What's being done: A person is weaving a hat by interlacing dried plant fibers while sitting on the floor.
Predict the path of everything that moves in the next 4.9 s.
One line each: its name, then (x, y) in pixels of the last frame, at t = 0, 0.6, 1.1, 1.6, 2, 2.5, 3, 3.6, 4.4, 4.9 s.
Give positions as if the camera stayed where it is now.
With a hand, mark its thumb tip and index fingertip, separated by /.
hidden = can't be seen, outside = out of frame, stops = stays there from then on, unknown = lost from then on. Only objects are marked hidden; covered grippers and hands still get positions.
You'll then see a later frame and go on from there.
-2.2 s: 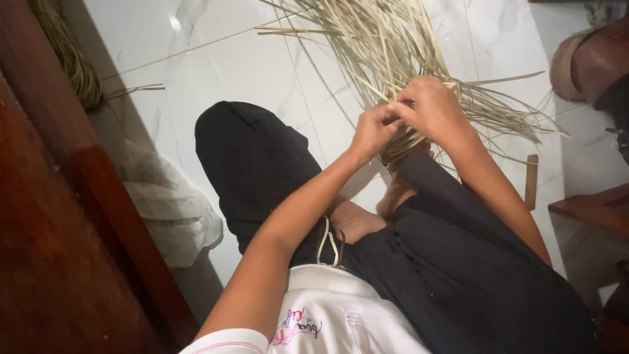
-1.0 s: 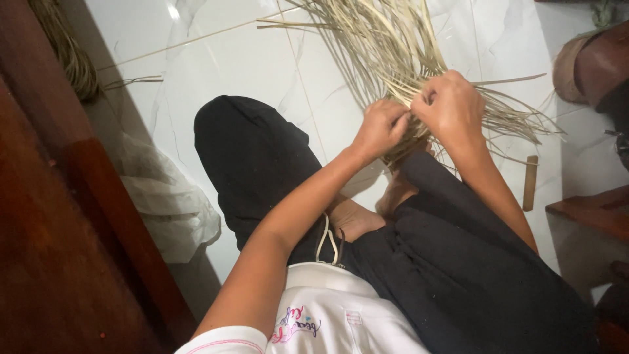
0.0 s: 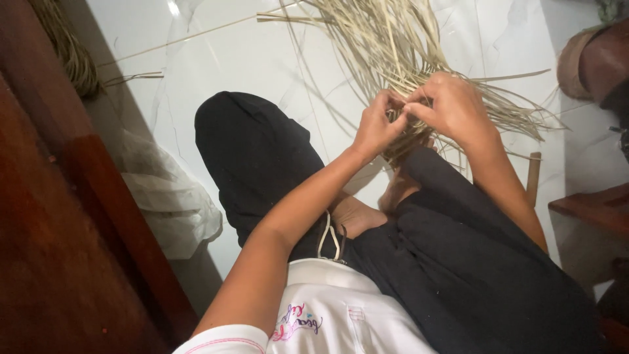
left hand: (406, 117)/(401, 104) (405, 106)/(408, 103) (415, 122)/(413, 120) (401, 100)/(403, 107) (411, 120)/(413, 114) (408, 107)/(409, 107) (412, 116)/(411, 116) (413, 120)/(405, 120) (405, 104)/(403, 113) (414, 118)/(411, 116)
right hand: (409, 105)/(416, 105) (419, 114)/(433, 121) (410, 96)/(419, 103) (425, 117)/(437, 126) (408, 101)/(416, 98) (415, 108)/(436, 115) (400, 109)/(419, 114) (409, 110)/(424, 112) (416, 129)/(418, 129) (408, 98)/(434, 104)

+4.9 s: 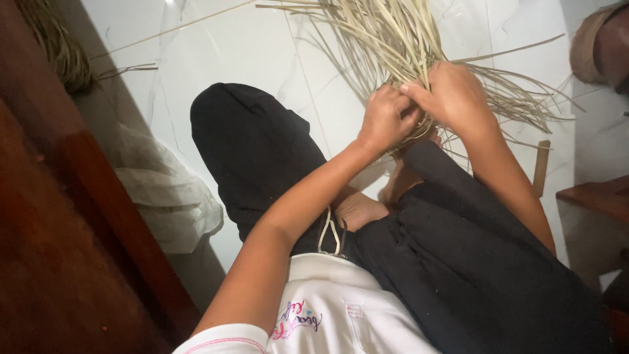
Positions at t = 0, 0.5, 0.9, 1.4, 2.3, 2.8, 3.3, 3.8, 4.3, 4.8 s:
left hand: (416, 110)/(413, 108) (408, 92)/(408, 91) (415, 108)/(412, 108) (405, 94)/(405, 98) (412, 101)/(412, 99) (417, 113)/(413, 110) (411, 95)/(404, 103) (413, 114)/(416, 116) (418, 112)/(423, 109) (411, 98)/(407, 95)
right hand: (410, 90)/(436, 95) (421, 100)/(438, 107) (410, 89)/(427, 92) (427, 109)/(439, 107) (423, 103)/(440, 109) (414, 88)/(439, 95) (423, 113)/(435, 111) (423, 88)/(435, 86) (431, 86)/(437, 84) (430, 93)/(435, 87)

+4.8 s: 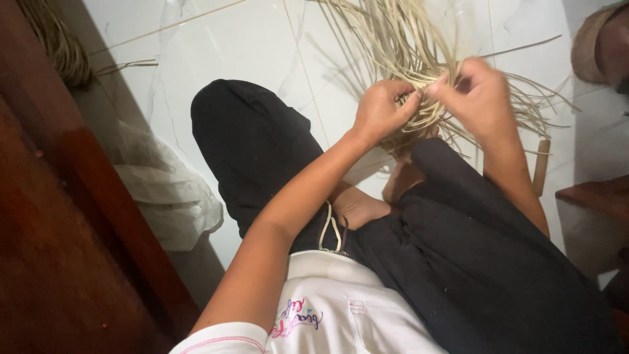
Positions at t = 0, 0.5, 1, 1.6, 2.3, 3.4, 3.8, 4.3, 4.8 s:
partly woven straw hat with loose fibers: (419, 90) (413, 89) (416, 88) (415, 90) (408, 111) (480, 54) (407, 101) (405, 96) (418, 96)
left hand: (414, 97)/(411, 94) (418, 109)/(422, 104) (406, 82)/(407, 88) (401, 90)/(405, 90) (390, 141)/(391, 136) (433, 87)/(431, 82) (375, 115)/(374, 114) (391, 112)/(393, 107) (394, 99)/(393, 101)
right hand: (433, 92)/(439, 86) (428, 85)/(433, 87) (427, 91)/(441, 102) (424, 98)/(428, 95) (537, 72)/(611, 42) (510, 75)/(511, 76) (454, 141)/(465, 143) (395, 93)/(399, 94) (415, 118)/(420, 120)

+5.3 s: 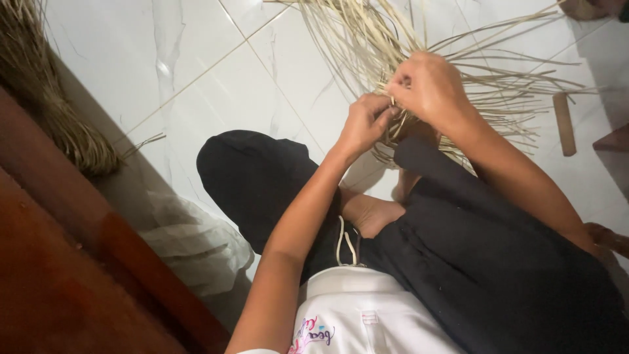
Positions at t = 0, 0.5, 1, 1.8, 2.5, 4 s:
left hand: (391, 113)/(392, 111) (395, 107)/(393, 110) (390, 107)/(394, 102) (406, 117)/(406, 113) (400, 106)/(395, 110) (397, 115)/(399, 112)
right hand: (397, 87)/(403, 87) (401, 100)/(412, 96) (423, 99)/(428, 103) (407, 93)/(412, 94) (405, 112)/(412, 110) (396, 95)/(410, 90)

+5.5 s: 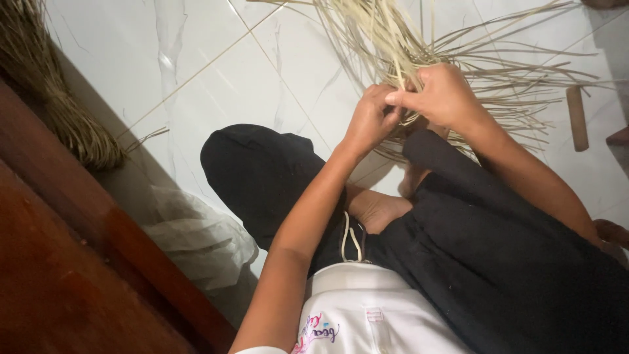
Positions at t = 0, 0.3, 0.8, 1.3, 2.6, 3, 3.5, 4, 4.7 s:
right hand: (394, 97)/(410, 98) (413, 75)/(444, 81) (409, 109)/(437, 115) (402, 89)/(431, 91) (426, 78)/(441, 74) (420, 87)/(432, 86) (408, 71)/(430, 67) (404, 78)/(427, 75) (416, 105)/(426, 105)

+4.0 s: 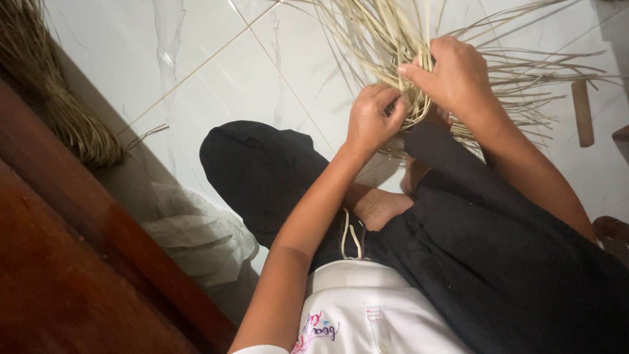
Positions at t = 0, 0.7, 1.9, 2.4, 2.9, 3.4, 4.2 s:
left hand: (401, 102)/(401, 98) (403, 97)/(399, 92) (402, 94)/(399, 87) (408, 98)/(402, 96) (396, 95)/(396, 87) (403, 117)/(401, 117) (397, 100)/(392, 89)
right hand: (405, 73)/(428, 70) (418, 101)/(427, 101) (419, 72)/(434, 71) (420, 78)/(431, 75) (427, 86)/(434, 85) (588, 38)/outside (402, 116)/(418, 73)

